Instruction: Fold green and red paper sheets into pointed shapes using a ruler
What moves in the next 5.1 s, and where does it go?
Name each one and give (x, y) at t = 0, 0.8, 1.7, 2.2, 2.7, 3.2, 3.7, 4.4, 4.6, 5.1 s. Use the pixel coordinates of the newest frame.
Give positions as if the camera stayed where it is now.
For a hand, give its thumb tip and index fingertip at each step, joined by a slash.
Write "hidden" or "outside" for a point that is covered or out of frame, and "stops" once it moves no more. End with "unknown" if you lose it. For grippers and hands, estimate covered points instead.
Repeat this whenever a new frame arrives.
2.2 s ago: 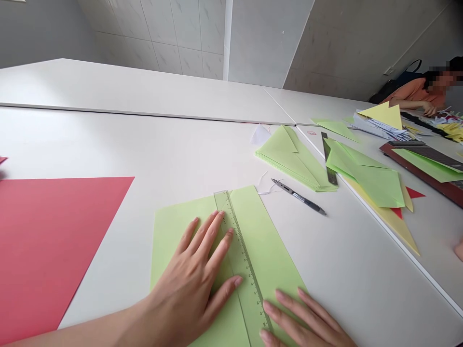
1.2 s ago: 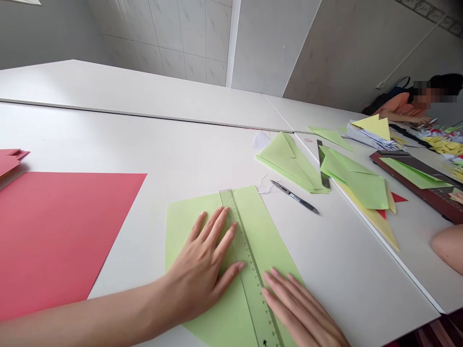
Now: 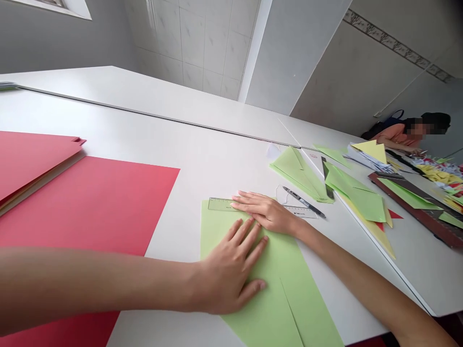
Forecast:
clear plastic ruler: (262, 208) (259, 212) (249, 212) (254, 212) (256, 214) (260, 216) stops
thin white paper strip: (280, 196) (280, 196) (277, 197) (266, 155) (245, 158) stops
left hand: (267, 289)/(271, 242) (234, 275)/(248, 247) (229, 260)/(249, 242) (238, 267)/(250, 245) (232, 261)/(250, 243) (230, 265)/(248, 245) (234, 274)/(248, 247) (233, 274)/(249, 247) (234, 272)/(249, 247) (230, 271)/(249, 247)
right hand: (251, 211)/(230, 207) (254, 222)/(230, 216) (273, 205)/(276, 195) (264, 160)/(261, 160) (269, 226)/(259, 207) (273, 227)/(260, 212) stops

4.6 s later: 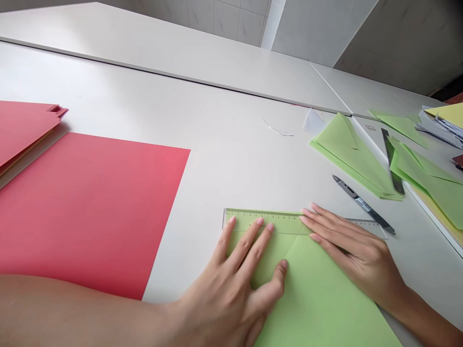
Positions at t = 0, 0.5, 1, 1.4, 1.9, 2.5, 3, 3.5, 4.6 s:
clear plastic ruler: (302, 224) (302, 224) (302, 224) (302, 223) (302, 224) (302, 223) (302, 223) (301, 222) (296, 216)
left hand: (271, 308)/(289, 268) (263, 300)/(288, 268) (252, 295)/(284, 265) (264, 299)/(286, 267) (261, 295)/(285, 266) (266, 296)/(286, 266) (268, 300)/(287, 266) (250, 293)/(286, 266) (274, 298)/(296, 261)
right hand: (316, 236)/(302, 219) (316, 235)/(302, 220) (317, 236)/(303, 219) (317, 235)/(302, 218) (316, 234)/(302, 219) (317, 235)/(301, 218) (317, 234)/(302, 216) (317, 233)/(303, 216) (322, 225)/(315, 208)

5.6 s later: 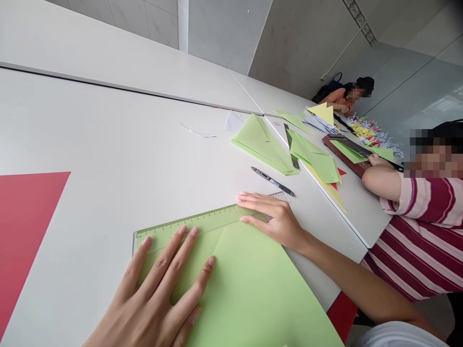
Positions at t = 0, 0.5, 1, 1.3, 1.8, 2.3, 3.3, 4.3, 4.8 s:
black and grey pen: (273, 181) (269, 179) (291, 170) (270, 227) (258, 235) (259, 235) (269, 187) (265, 184) (265, 184)
right hand: (243, 217)/(235, 204) (269, 178)/(266, 166) (292, 159)/(279, 154) (254, 203)/(253, 201) (236, 227)/(238, 224) (236, 225)/(237, 224) (232, 191)/(235, 193) (231, 200)/(243, 207) (232, 200)/(243, 207)

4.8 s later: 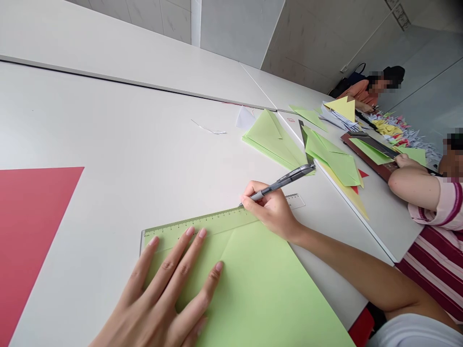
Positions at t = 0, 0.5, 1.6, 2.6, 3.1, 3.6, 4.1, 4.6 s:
green paper sheet: (250, 304) (250, 304) (250, 304) (250, 304) (250, 304) (250, 304) (242, 322) (181, 309)
clear plastic ruler: (228, 221) (228, 221) (228, 220) (228, 219) (228, 220) (228, 219) (230, 222) (238, 207)
black and grey pen: (279, 184) (279, 184) (279, 185) (280, 183) (282, 185) (276, 208) (285, 206) (299, 287)
left hand: (205, 321)/(229, 277) (205, 322)/(228, 278) (206, 322)/(227, 276) (209, 325)/(228, 273) (207, 324)/(233, 281) (210, 323)/(230, 273) (203, 325)/(231, 275) (167, 225)/(185, 193)
right hand: (241, 200)/(253, 208) (242, 200)/(254, 208) (242, 200)/(254, 208) (241, 199)/(254, 209) (243, 191)/(244, 197) (247, 184)/(240, 189) (253, 190)/(254, 193) (273, 267)/(263, 244)

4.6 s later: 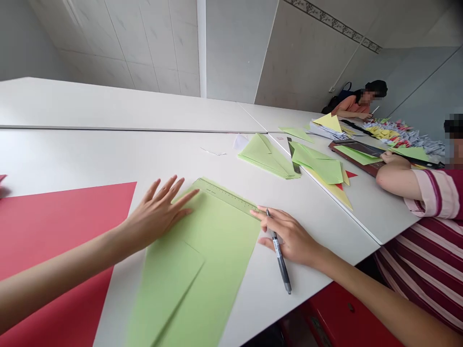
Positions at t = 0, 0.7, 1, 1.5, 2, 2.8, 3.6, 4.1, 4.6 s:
green paper sheet: (197, 265) (176, 271) (177, 272) (176, 275) (176, 268) (178, 276) (183, 282) (182, 281) (186, 277)
clear plastic ruler: (233, 200) (267, 218) (280, 204) (282, 206) (279, 205) (282, 218) (277, 215) (275, 209) (289, 204)
black and grey pen: (279, 253) (322, 281) (314, 253) (319, 257) (317, 258) (332, 298) (352, 309) (346, 295) (335, 275)
left hand: (188, 210)/(198, 192) (181, 201)/(185, 197) (185, 204)/(187, 202) (181, 201)/(190, 197) (176, 197)/(182, 188) (177, 251)/(183, 222) (187, 253)/(192, 218) stops
right hand: (260, 240)/(252, 224) (297, 263)/(305, 264) (298, 238)/(304, 240) (301, 241)/(306, 242) (299, 240)/(305, 241) (309, 285)/(322, 283) (342, 281)/(348, 299) (339, 266)/(341, 285) (337, 258)/(330, 268)

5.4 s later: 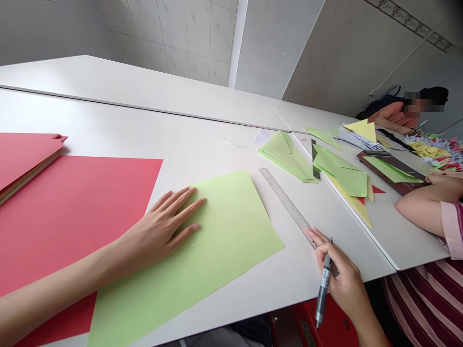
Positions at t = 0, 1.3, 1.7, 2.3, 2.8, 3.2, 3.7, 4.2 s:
green paper sheet: (192, 249) (189, 249) (192, 258) (192, 261) (195, 223) (199, 224) (199, 217) (201, 212)
clear plastic ruler: (291, 207) (271, 214) (250, 225) (260, 222) (265, 210) (275, 230) (269, 230) (268, 228)
black and grey pen: (324, 283) (335, 310) (310, 296) (316, 292) (318, 272) (333, 306) (312, 285) (314, 271)
left hand: (198, 229)/(206, 201) (194, 225)/(208, 199) (194, 231)/(211, 205) (198, 235)/(216, 208) (194, 194)/(221, 198) (229, 222)/(236, 196) (225, 222)/(237, 198) (224, 220)/(236, 195)
right hand: (317, 260)/(318, 266) (326, 283)/(323, 303) (310, 269)/(280, 252) (320, 260)/(291, 238) (310, 244)/(294, 242) (310, 275)/(308, 280) (293, 268)/(290, 264) (296, 265)/(306, 269)

